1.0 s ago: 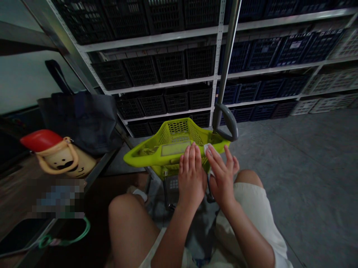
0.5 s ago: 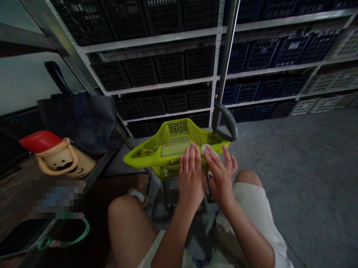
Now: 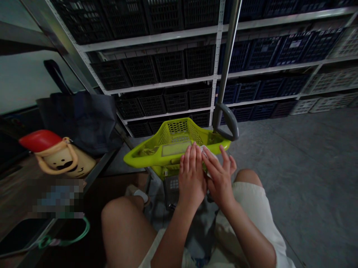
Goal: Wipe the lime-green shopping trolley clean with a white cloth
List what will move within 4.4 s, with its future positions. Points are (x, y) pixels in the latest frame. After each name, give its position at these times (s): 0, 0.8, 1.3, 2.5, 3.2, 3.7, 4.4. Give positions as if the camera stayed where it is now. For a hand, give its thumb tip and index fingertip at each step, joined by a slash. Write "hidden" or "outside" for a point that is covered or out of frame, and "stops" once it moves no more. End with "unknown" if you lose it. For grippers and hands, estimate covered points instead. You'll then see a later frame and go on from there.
white cloth: (204, 150) (214, 146) (205, 150) (208, 148) (227, 144) (226, 144) (219, 145)
right hand: (215, 172)/(204, 151) (222, 169)/(214, 146) (217, 170)/(207, 150) (219, 169)/(209, 148) (231, 165)/(224, 144) (229, 167)/(223, 145) (227, 168)/(216, 147)

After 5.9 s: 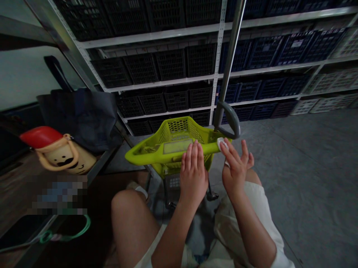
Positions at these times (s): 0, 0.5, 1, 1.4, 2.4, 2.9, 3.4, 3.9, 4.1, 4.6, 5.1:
white cloth: (220, 142) (221, 143) (217, 144) (207, 147) (208, 146) (212, 146) (215, 144) (216, 144) (220, 142) (214, 142) (218, 142)
right hand: (229, 161)/(219, 143) (230, 162)/(219, 144) (226, 164)/(215, 145) (220, 166)/(208, 148) (220, 167)/(209, 148) (222, 166)/(211, 147) (225, 166)/(214, 145) (228, 165)/(216, 145) (228, 165)/(219, 142) (223, 165)/(214, 143) (226, 165)/(217, 143)

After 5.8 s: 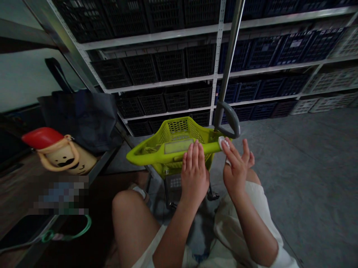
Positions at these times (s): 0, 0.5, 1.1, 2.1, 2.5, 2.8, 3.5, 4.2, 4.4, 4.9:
white cloth: (222, 141) (225, 140) (204, 147) (212, 143) (208, 146) (213, 143) (226, 141) (212, 145) (220, 141) (207, 146)
right hand: (228, 162)/(219, 143) (231, 162)/(223, 141) (216, 168)/(204, 149) (224, 165)/(212, 145) (220, 167)/(208, 147) (223, 166)/(213, 144) (232, 163)/(224, 142) (224, 166)/(212, 146) (228, 165)/(220, 142) (220, 168)/(208, 148)

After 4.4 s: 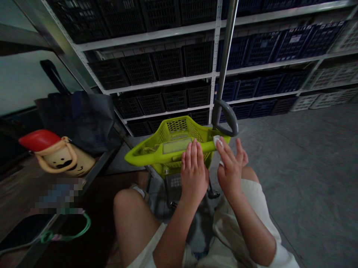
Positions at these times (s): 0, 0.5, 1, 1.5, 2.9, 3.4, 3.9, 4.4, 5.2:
lime-green shopping trolley: (178, 146) (178, 146) (179, 146) (177, 146) (186, 146) (188, 145) (186, 142) (182, 141) (182, 145)
white cloth: (216, 140) (203, 145) (224, 142) (238, 139) (193, 150) (189, 149) (173, 146) (180, 144) (174, 150)
right hand: (224, 164)/(215, 141) (216, 167)/(203, 147) (229, 162)/(221, 144) (230, 137)/(225, 132) (201, 162)/(190, 149) (195, 154)/(187, 147) (182, 157)/(173, 145) (187, 155)/(179, 142) (182, 162)/(173, 148)

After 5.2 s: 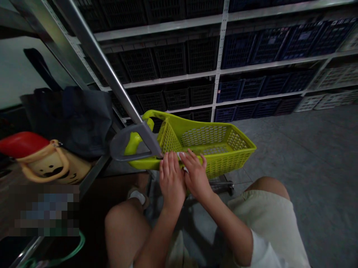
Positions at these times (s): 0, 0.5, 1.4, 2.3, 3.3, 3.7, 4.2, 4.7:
lime-green shopping trolley: (190, 150) (185, 153) (184, 153) (184, 152) (184, 145) stops
white cloth: (181, 156) (205, 156) (175, 160) (187, 158) (206, 146) (172, 143) (200, 146) (188, 146)
left hand: (179, 167)/(175, 153) (177, 169)/(171, 154) (173, 171)/(170, 156) (175, 176)/(172, 156) (173, 159)/(171, 141) stops
right hand: (190, 170)/(180, 154) (210, 169)/(202, 153) (185, 174)/(172, 158) (197, 175)/(185, 157) (211, 156)/(205, 144) (180, 156)/(171, 143) (203, 158)/(197, 144) (196, 159)/(187, 145)

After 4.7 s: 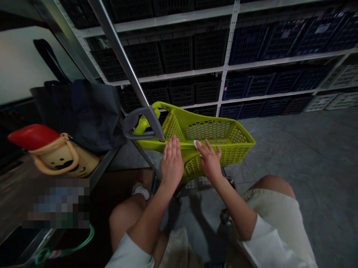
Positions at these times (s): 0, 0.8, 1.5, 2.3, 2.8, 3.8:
white cloth: (197, 144) (207, 144) (207, 144) (208, 144) (202, 145) (207, 144)
right hand: (204, 157)/(195, 142) (212, 157)/(205, 142) (213, 157)/(205, 143) (210, 157)/(205, 142) (210, 159)/(201, 142) (208, 156)/(203, 142)

